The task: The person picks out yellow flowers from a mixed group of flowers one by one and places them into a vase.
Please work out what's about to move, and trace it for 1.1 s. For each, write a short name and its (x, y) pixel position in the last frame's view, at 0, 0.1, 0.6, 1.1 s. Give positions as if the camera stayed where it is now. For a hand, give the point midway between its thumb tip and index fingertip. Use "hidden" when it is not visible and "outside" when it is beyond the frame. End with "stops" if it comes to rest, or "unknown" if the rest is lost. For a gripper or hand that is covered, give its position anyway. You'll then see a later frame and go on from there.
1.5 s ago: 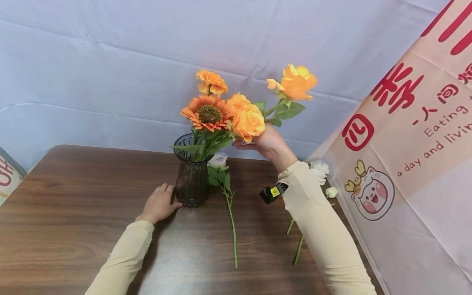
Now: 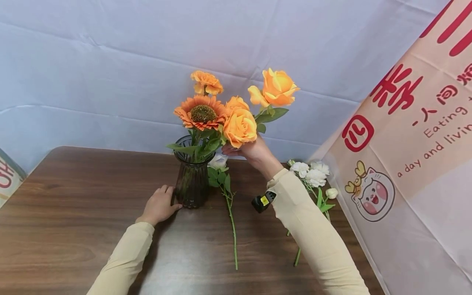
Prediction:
orange rose stem with bud: (272, 98) (272, 98) (266, 103) (264, 107)
right hand: (230, 138) (230, 138) (227, 139) (224, 145)

